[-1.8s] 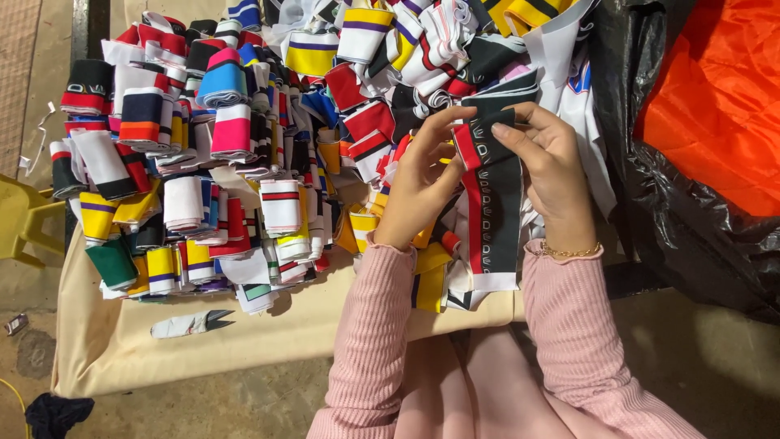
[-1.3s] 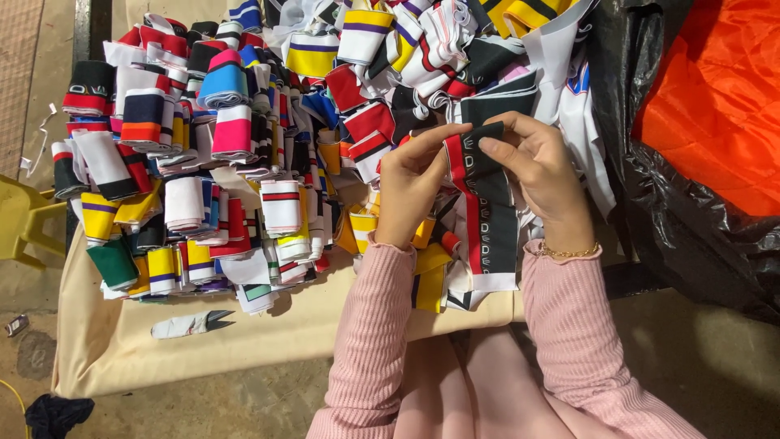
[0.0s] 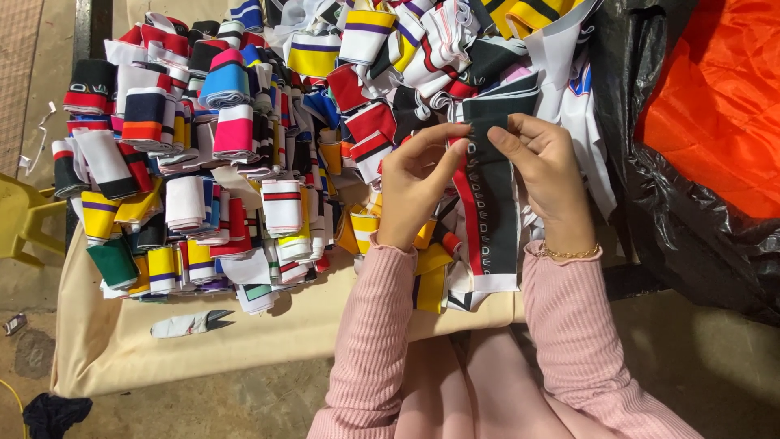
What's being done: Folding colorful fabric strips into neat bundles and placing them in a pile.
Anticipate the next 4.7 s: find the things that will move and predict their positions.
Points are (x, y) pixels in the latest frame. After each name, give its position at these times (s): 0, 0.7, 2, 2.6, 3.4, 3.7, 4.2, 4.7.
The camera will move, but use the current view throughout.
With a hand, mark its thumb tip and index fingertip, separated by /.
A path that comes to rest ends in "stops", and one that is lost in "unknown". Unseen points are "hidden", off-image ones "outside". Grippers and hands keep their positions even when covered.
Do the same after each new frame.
black fabric strip with red stripe and white lettering: (491, 201) (486, 193) (482, 196) (479, 180) (473, 179) (473, 176) (474, 162) (467, 165)
left hand: (464, 143)/(467, 122) (462, 148)/(451, 114) (462, 143)/(462, 130) (469, 147)/(467, 128) (438, 153)/(459, 126) (462, 141)/(465, 135) (466, 148)/(465, 121) (434, 159)/(462, 132)
right hand: (490, 121)/(485, 129) (479, 140)/(481, 128) (479, 138)/(492, 110) (481, 140)/(480, 127) (477, 146)/(481, 105) (479, 140)/(482, 101) (480, 139)/(479, 120) (504, 134)/(480, 133)

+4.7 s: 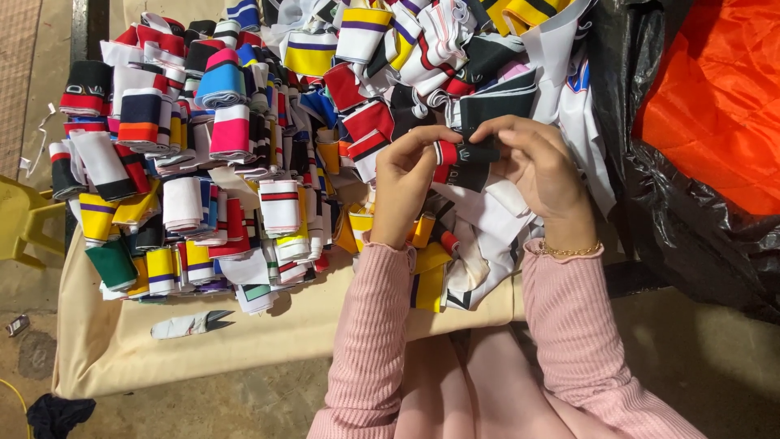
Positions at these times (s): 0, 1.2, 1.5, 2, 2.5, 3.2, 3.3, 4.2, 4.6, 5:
black fabric strip with red stripe and white lettering: (464, 163) (470, 155) (467, 144) (470, 157) (462, 152) (244, 137) (157, 176) (172, 205) stops
left hand: (431, 158)/(459, 131) (438, 160)/(465, 130) (437, 145)/(444, 104) (436, 129)/(458, 124) (459, 144)/(445, 112) (240, 150)/(223, 141) (152, 181)/(130, 178) (153, 203)/(150, 196) (158, 199)/(157, 195) (134, 203)/(120, 199)
right hand: (501, 132)/(477, 132) (499, 144)/(487, 143) (473, 146)/(475, 111) (479, 161)/(489, 94) (470, 147)/(475, 107) (480, 133)/(475, 112) (479, 133)/(473, 114) (484, 135)/(476, 118) stops

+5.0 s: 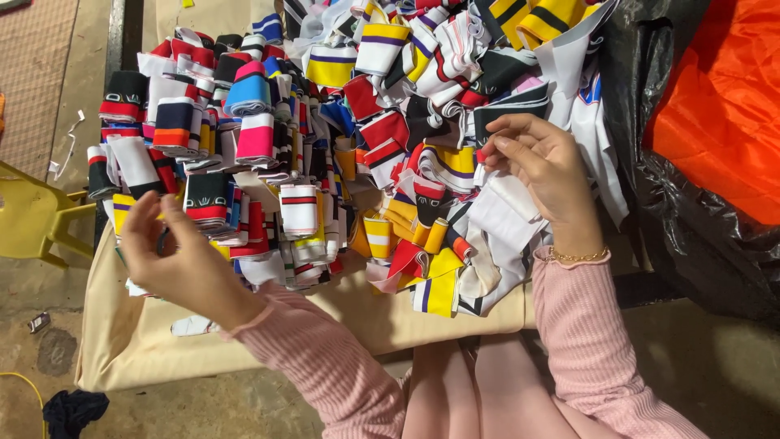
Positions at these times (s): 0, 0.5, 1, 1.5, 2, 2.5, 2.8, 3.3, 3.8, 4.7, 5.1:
black fabric strip with red stripe and white lettering: (429, 200) (425, 197) (461, 158) (466, 148) (480, 155) (483, 177) (483, 175) (493, 185) (458, 199) (461, 202) (471, 194)
left hand: (166, 201)/(154, 197) (432, 205)/(413, 164) (480, 154)/(475, 113) (454, 138)/(457, 103) (505, 163)/(498, 104) (463, 152)/(476, 139) (487, 178)/(489, 147) (476, 147)/(485, 170) (477, 151)/(473, 151) (482, 141)/(477, 137) (493, 176)/(488, 170)
right hand: (495, 142)/(488, 128) (487, 144)/(480, 132) (477, 162)/(473, 148) (484, 150)/(484, 139) (507, 125)/(507, 148) (504, 130)/(509, 155) (502, 130)/(509, 153) (509, 117)/(508, 146) (500, 135)/(492, 127) (499, 129)/(493, 136) (511, 120)/(514, 126)

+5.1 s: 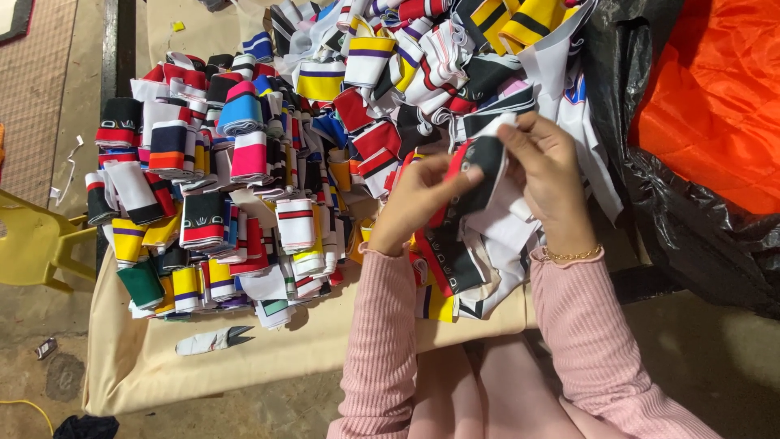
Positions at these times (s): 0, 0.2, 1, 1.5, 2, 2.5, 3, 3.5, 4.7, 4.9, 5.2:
black fabric strip with red stripe and white lettering: (466, 201) (486, 194) (484, 203) (492, 174) (508, 229) (500, 225) (496, 209) (496, 209) (491, 221) stops
left hand: (486, 183)/(482, 177) (480, 213)/(482, 216) (414, 140)/(426, 174) (487, 206)/(490, 174) (509, 290)/(505, 285) (503, 189)/(502, 171) (513, 201)/(504, 188) (508, 196)/(512, 205) (510, 178)/(491, 155) (493, 171)/(488, 162) (487, 164)/(485, 153)
right hand: (501, 127)/(504, 132) (524, 117)/(514, 125) (528, 213)/(482, 159) (501, 176)/(493, 181) (503, 145)/(499, 149) (496, 134)/(490, 136) (499, 138)/(496, 129) (498, 138)/(498, 128) (494, 136)/(491, 134) (493, 149)/(492, 141) (496, 142)/(494, 137)

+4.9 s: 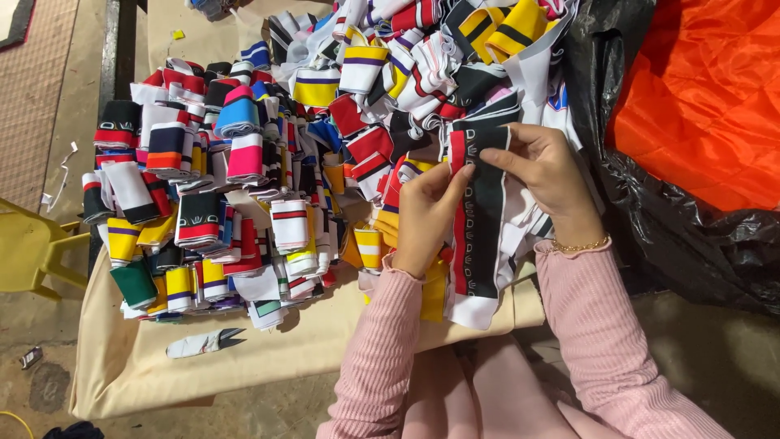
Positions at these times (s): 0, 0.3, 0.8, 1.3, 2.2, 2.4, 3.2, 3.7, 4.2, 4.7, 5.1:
black fabric strip with red stripe and white lettering: (478, 219) (477, 219) (475, 228) (472, 227) (471, 224) (468, 224) (465, 228) (468, 222) (466, 218) (467, 208) (461, 208)
left hand: (479, 171)/(475, 163) (474, 164)/(472, 155) (452, 174)/(460, 154) (457, 168)/(453, 149) (462, 165)/(453, 140) (457, 168)/(450, 141) (440, 169)/(448, 155) (434, 174)/(457, 156) (449, 164)/(446, 153) (455, 167)/(451, 154) (435, 166)/(447, 158)
right hand: (480, 150)/(479, 143) (482, 144)/(481, 139) (492, 157)/(485, 148) (500, 160)/(479, 169) (479, 165)/(480, 148) (479, 175)/(478, 158) (488, 165)/(474, 166) (474, 165)/(471, 137) (466, 178)/(462, 133) (471, 169)/(469, 149) (491, 165)/(472, 170)

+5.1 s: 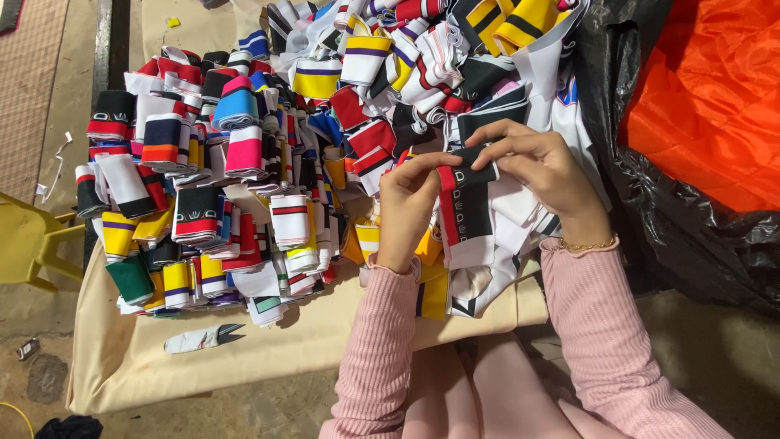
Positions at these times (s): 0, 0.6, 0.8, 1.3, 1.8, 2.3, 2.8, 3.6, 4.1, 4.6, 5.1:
black fabric strip with red stripe and white lettering: (467, 205) (468, 195) (470, 193) (463, 187) (469, 175) (475, 158) (478, 161) (471, 159) (480, 175) (469, 192) (183, 203)
left hand: (440, 162)/(453, 154) (462, 159)/(464, 154) (462, 157)/(467, 153) (446, 167)/(458, 152) (453, 161)/(462, 163) (483, 171)/(460, 136) (477, 174)/(458, 141) (435, 157)/(446, 133) (439, 146)/(469, 146) (463, 196)/(465, 173) (155, 207)/(154, 187)
right hand: (499, 162)/(479, 167) (474, 176)/(473, 118) (476, 174)/(473, 139) (491, 163)/(476, 163) (485, 156)/(485, 117) (483, 159)/(485, 141) (483, 159)/(485, 141) (478, 181)/(476, 139) (485, 183)/(484, 171) (505, 168)/(487, 182) (510, 150)/(498, 165)

